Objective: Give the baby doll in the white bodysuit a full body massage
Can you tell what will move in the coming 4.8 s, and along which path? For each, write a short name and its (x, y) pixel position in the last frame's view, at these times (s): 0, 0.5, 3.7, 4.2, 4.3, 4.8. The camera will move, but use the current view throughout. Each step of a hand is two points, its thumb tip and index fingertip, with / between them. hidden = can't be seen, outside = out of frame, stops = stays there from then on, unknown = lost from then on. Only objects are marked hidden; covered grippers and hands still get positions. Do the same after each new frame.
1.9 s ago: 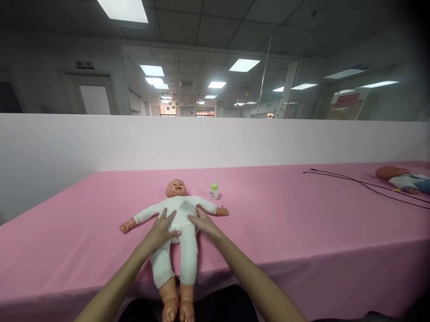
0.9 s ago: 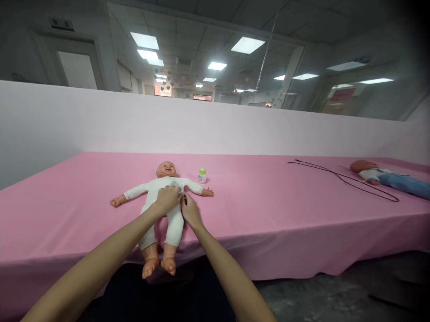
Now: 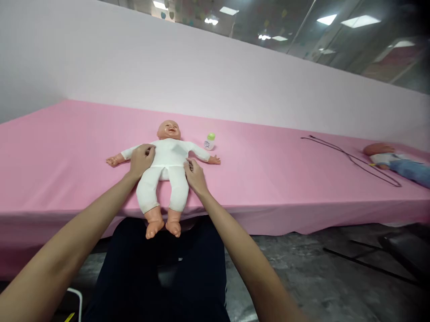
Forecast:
baby doll in white bodysuit: (167, 161) (169, 162) (158, 171) stops
right hand: (185, 162)/(183, 159) (211, 144)/(208, 144) outside outside unknown

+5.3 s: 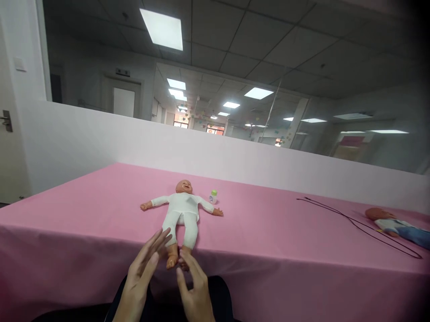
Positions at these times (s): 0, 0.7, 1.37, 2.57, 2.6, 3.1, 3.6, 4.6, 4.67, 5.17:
left hand: (157, 250)/(162, 231) (179, 181)/(177, 179) (181, 183)/(181, 183) (182, 181)/(181, 184) (181, 181)/(180, 184) (180, 182)/(180, 184) (189, 183)/(188, 187) (187, 184)/(184, 187) (187, 187)/(184, 187) (185, 183)/(185, 186)
right hand: (179, 268)/(178, 251) (193, 207)/(190, 204) (193, 181)/(194, 181) (191, 183)/(190, 186) (192, 183)/(190, 186) (193, 183)/(190, 188) (187, 192)/(185, 182) (189, 190)/(187, 182) (189, 191)/(186, 182) (189, 184)/(189, 183)

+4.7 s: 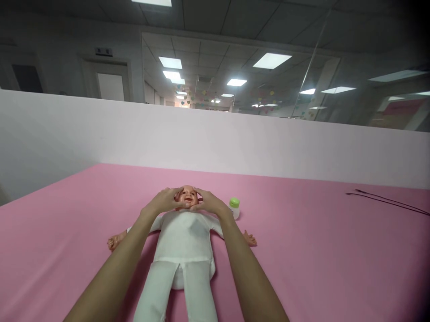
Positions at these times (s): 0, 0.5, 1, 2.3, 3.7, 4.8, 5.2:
left hand: (188, 201)/(184, 200) (183, 193)/(185, 195) (161, 222)/(163, 214) (159, 213)/(157, 209) (159, 225)/(171, 221) (160, 224)/(169, 215) (152, 212)/(149, 213)
right hand: (191, 208)/(187, 192) (191, 196)/(191, 190) (210, 224)/(211, 230) unknown

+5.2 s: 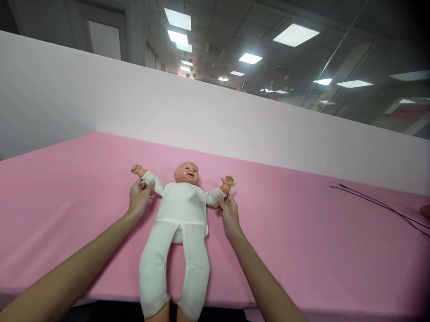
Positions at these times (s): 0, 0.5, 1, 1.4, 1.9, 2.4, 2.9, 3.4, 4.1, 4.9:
left hand: (156, 182)/(152, 183) (163, 195)/(173, 189) (158, 183)/(158, 182) (162, 195)/(172, 188) (165, 189)/(167, 184) (166, 189)/(168, 184) (166, 190)/(168, 184) (166, 190)/(168, 185) (163, 195)/(173, 190) (163, 196)/(173, 191)
right hand: (218, 193)/(218, 190) (205, 208)/(198, 196) (208, 200)/(209, 189) (203, 208)/(200, 196) (203, 205)/(203, 192) (202, 206)/(201, 194) (202, 206)/(201, 194) (202, 206)/(201, 194) (205, 207)/(201, 196) (207, 208)/(202, 199)

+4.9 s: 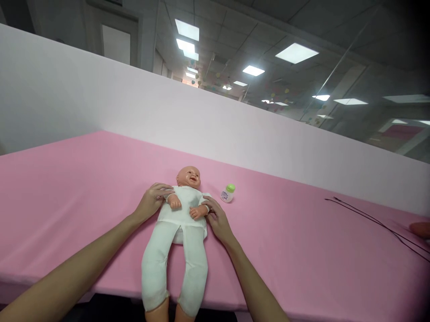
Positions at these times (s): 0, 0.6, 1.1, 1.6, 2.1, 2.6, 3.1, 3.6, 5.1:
baby doll in white bodysuit: (182, 217) (182, 217) (181, 217) (182, 216) (181, 217) (181, 217) (181, 217) (182, 217) (191, 238)
left hand: (165, 197)/(175, 193) (161, 185)/(159, 176) (160, 187)/(160, 180) (164, 191)/(168, 184) (155, 182)/(151, 183) (166, 198)/(176, 197) (150, 179)/(128, 168) (145, 183)/(138, 176) (164, 238)/(201, 213)
right hand: (206, 211)/(202, 202) (217, 201)/(219, 194) (215, 201)/(218, 196) (210, 209)/(209, 198) (221, 199)/(222, 201) (205, 215)/(199, 205) (235, 197)/(234, 197) (233, 205)/(238, 201) outside/(173, 241)

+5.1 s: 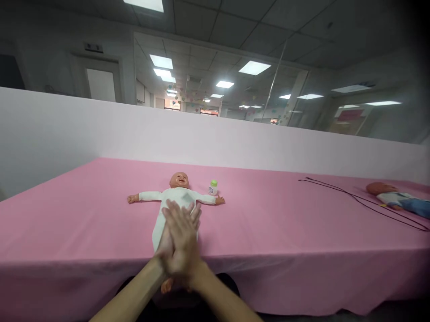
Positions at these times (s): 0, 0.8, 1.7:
left hand: (164, 202)/(185, 192) (169, 193)/(168, 189) (162, 195)/(158, 190)
right hand: (160, 239)/(168, 203) (189, 196)/(190, 191) (196, 196)/(200, 194)

